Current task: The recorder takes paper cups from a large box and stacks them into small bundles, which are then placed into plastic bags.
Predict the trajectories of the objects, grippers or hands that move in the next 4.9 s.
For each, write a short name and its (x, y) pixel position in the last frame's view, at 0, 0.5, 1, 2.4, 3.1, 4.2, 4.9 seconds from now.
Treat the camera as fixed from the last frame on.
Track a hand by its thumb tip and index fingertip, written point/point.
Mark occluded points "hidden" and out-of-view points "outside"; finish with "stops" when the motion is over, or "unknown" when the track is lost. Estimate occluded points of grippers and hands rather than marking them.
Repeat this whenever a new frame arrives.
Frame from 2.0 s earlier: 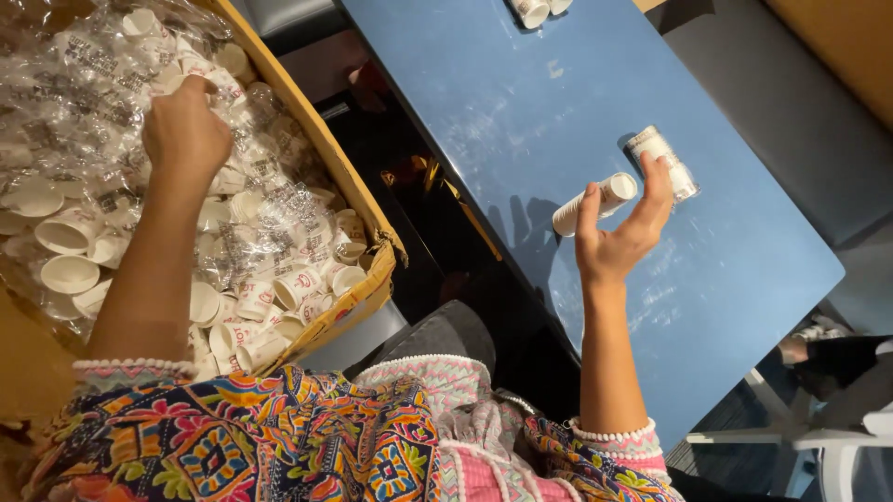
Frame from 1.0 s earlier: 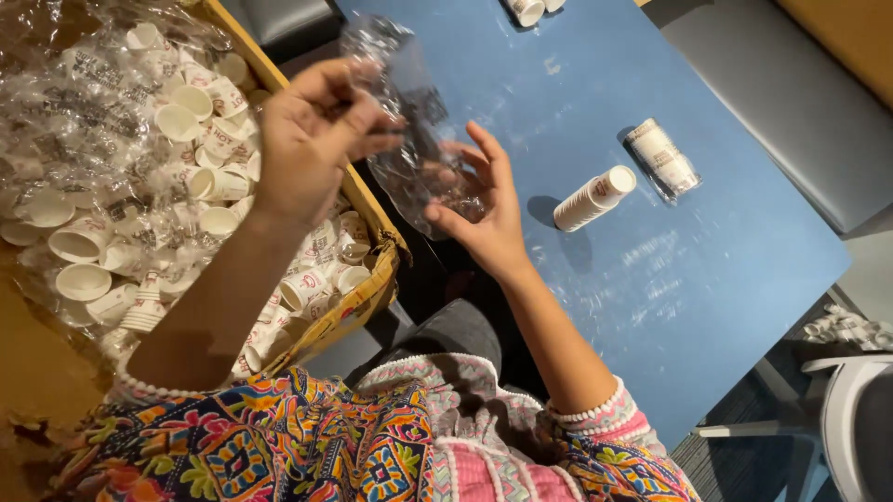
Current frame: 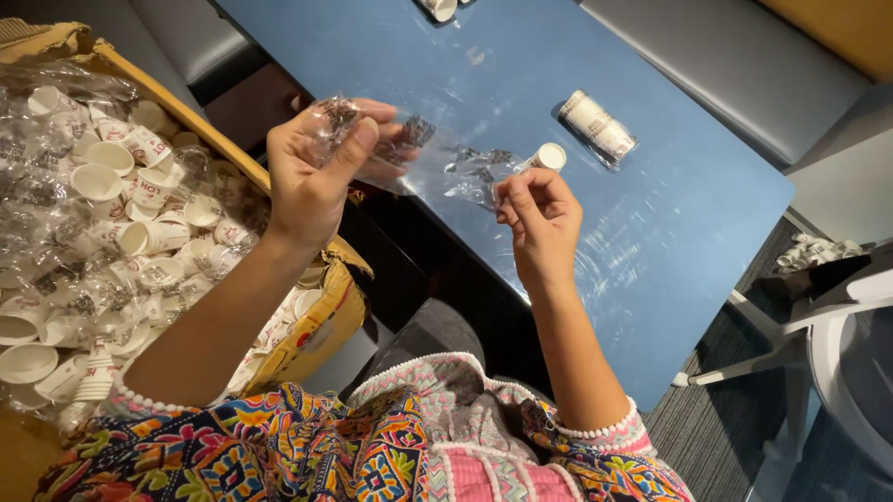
tall stack of white paper cups: (541, 163) (541, 163) (541, 163) (541, 163) (541, 163) (526, 201) (494, 159)
clear plastic sleeve bag: (419, 153) (461, 167) (622, 113) (588, 100) (569, 97) (540, 177) (486, 135)
left hand: (367, 122)/(386, 114) (458, 155)/(473, 148) (485, 129)/(527, 183) (522, 170)/(530, 161) (516, 170)/(525, 154) (492, 213)/(509, 197) (507, 144)/(498, 143)
right hand: (518, 183)/(517, 181) (522, 175)/(501, 169) (545, 184)/(535, 154) (573, 168)/(573, 165) (563, 167)/(563, 158) (534, 211)/(540, 208) (509, 229)/(543, 189)

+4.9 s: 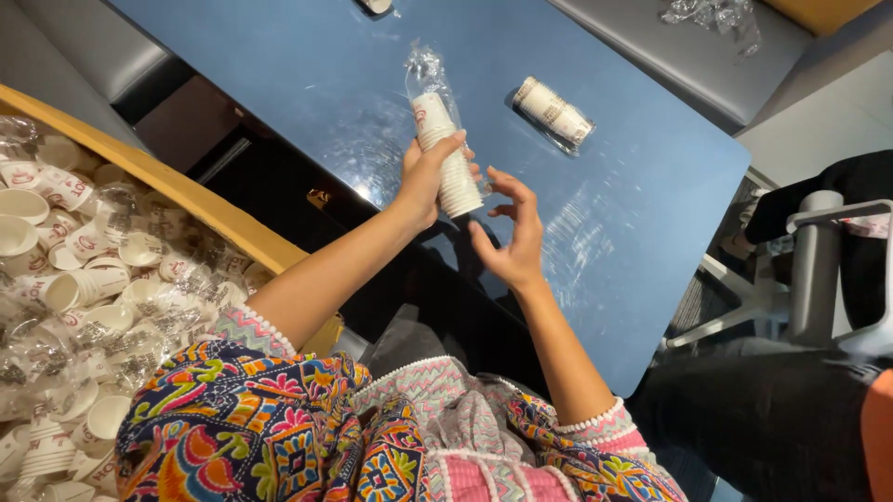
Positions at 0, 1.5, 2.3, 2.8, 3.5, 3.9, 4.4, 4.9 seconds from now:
tall stack of white paper cups: (445, 153) (512, 198) (502, 195) (562, 112) (547, 115) (484, 159) stops
clear plastic sleeve bag: (437, 128) (504, 197) (509, 189) (563, 109) (547, 115) (489, 159) stops
left hand: (460, 135)/(452, 134) (463, 217)/(486, 163) (460, 181)/(451, 160) (464, 162)/(449, 143) (433, 154)/(422, 131) (151, 260)/(126, 241) (260, 318)/(200, 264) (147, 351)/(68, 381)
right hand: (472, 222)/(500, 178) (553, 180)/(548, 169) (536, 196)/(528, 190) (555, 149)/(579, 101) (525, 147)/(551, 93) (460, 153)/(472, 101) (393, 205)/(385, 164) (367, 185)/(359, 161)

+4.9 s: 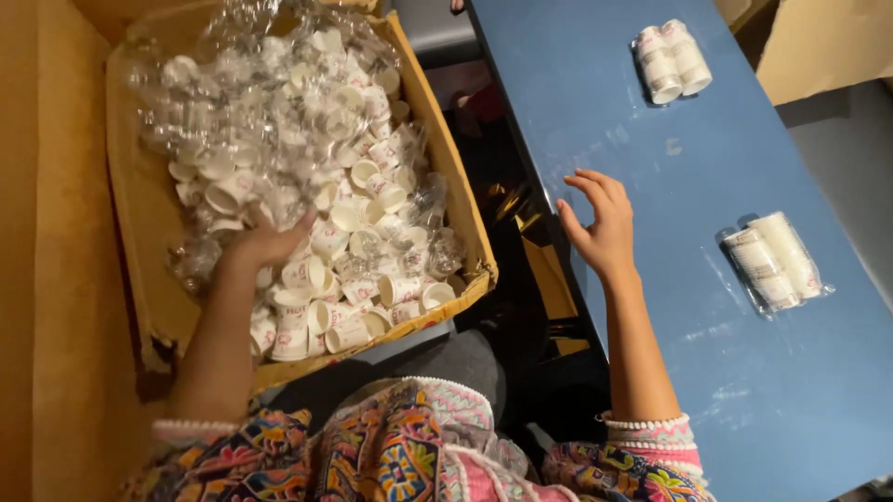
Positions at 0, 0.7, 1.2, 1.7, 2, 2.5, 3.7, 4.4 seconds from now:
short stack of white paper cups: hidden hidden hidden hidden (368, 158) (530, 248) (623, 272) (625, 270)
nested white paper cups: hidden hidden hidden hidden hidden hidden (351, 174) (380, 183)
left hand: (313, 214)/(255, 198) (309, 197)/(273, 195) (379, 197)/(371, 192) (394, 170)/(407, 138) (357, 175)/(345, 119) (517, 236)/(530, 245) (360, 219)/(373, 192) (374, 208)/(365, 177)
right hand: (557, 201)/(567, 178) (569, 209)/(567, 194) (579, 219)/(579, 208) (584, 234)/(582, 222) (553, 237)/(554, 221) (518, 250)/(535, 226) (611, 270)/(643, 253) (611, 270)/(642, 251)

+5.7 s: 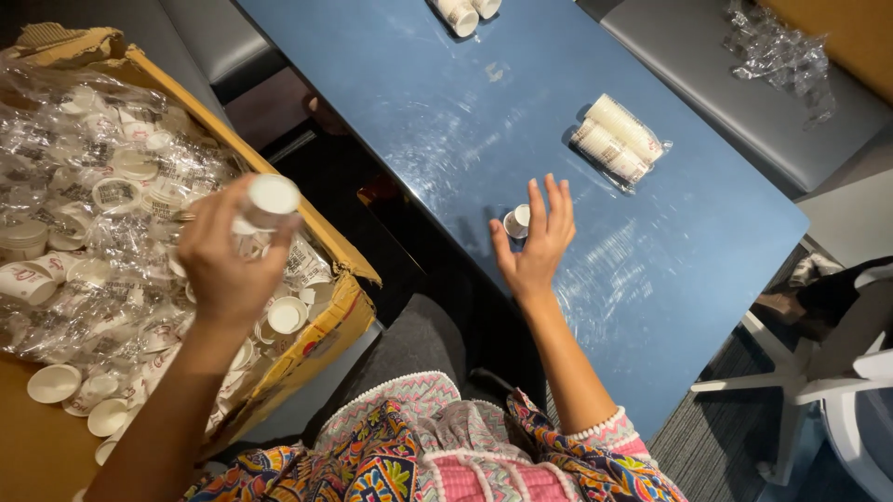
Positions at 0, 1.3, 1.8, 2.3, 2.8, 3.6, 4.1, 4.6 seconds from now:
nested white paper cups: (264, 212) (508, 211) hidden hidden hidden hidden hidden hidden
nested white paper cups: hidden (234, 223) (209, 209) (260, 237) (245, 231) (226, 221) (206, 242) (201, 232)
left hand: (295, 218)/(256, 185) (239, 234)/(216, 204) (223, 211)/(193, 194) (266, 261)/(257, 212) (253, 261)/(236, 225) (216, 228)/(223, 191) (208, 251)/(216, 250) (213, 249)/(204, 243)
right hand: (494, 218)/(534, 182) (490, 224)/(509, 190) stops

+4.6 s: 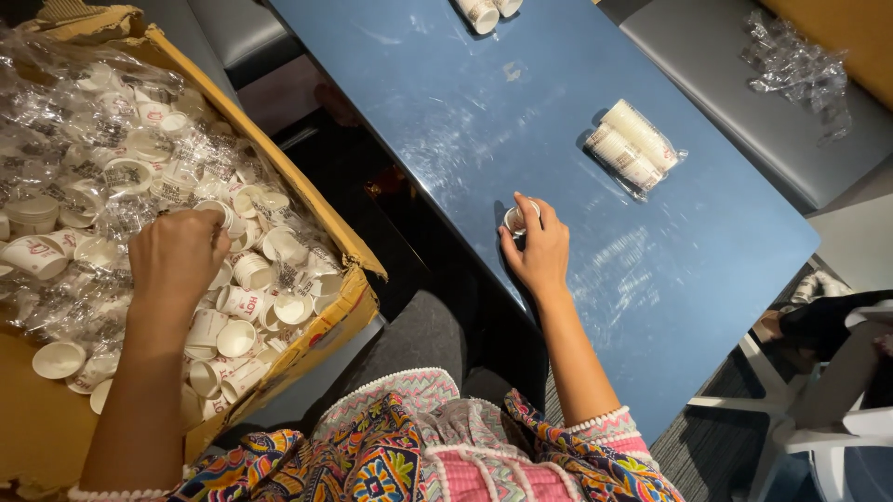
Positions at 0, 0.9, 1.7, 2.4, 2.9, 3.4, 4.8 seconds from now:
nested white paper cups: (215, 220) (187, 217) (530, 200) (523, 211) (528, 209) (528, 210) hidden
nested white paper cups: hidden hidden hidden (250, 197) (234, 207) (243, 221) (211, 213)
left hand: (225, 238)/(217, 232) (216, 205)/(184, 200) (261, 198)/(272, 200) (279, 220)/(281, 216) (234, 227)/(240, 228) (263, 248)/(233, 239) (206, 210)/(204, 217)
right hand: (502, 229)/(518, 197) (498, 225)/(520, 196) (516, 205)/(523, 181) (505, 219)/(512, 195) (506, 220)/(514, 196) (506, 220)/(514, 196) (497, 225)/(525, 183)

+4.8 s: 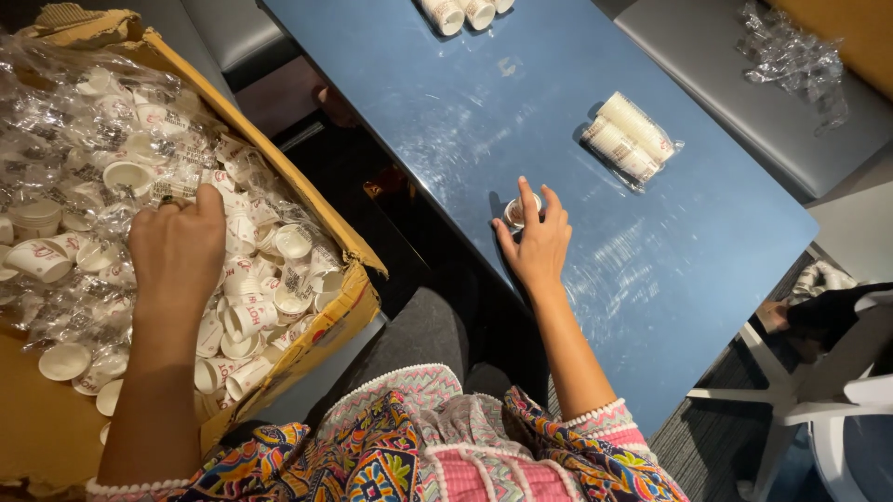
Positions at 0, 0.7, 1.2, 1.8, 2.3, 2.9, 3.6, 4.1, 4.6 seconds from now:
nested white paper cups: (209, 216) (471, 223) (522, 206) hidden hidden hidden hidden hidden hidden
nested white paper cups: hidden hidden (301, 238) (250, 222) (272, 231) (227, 224) (506, 211) (522, 207) hidden
left hand: (205, 214)/(203, 221) (354, 236)/(348, 198) (286, 250)/(286, 224) (236, 233)/(239, 239) (248, 222)/(236, 221) (238, 207)/(217, 216) (304, 215)/(308, 211) (271, 248)/(276, 232) (237, 266)/(243, 259)
right hand: (496, 223)/(522, 181) (454, 231)/(465, 217) (507, 212)/(527, 187) (506, 214)/(525, 189) (506, 214)/(525, 189) (505, 215)/(532, 181) (495, 210)/(514, 191) (508, 211)/(527, 190) (507, 210)/(525, 188)

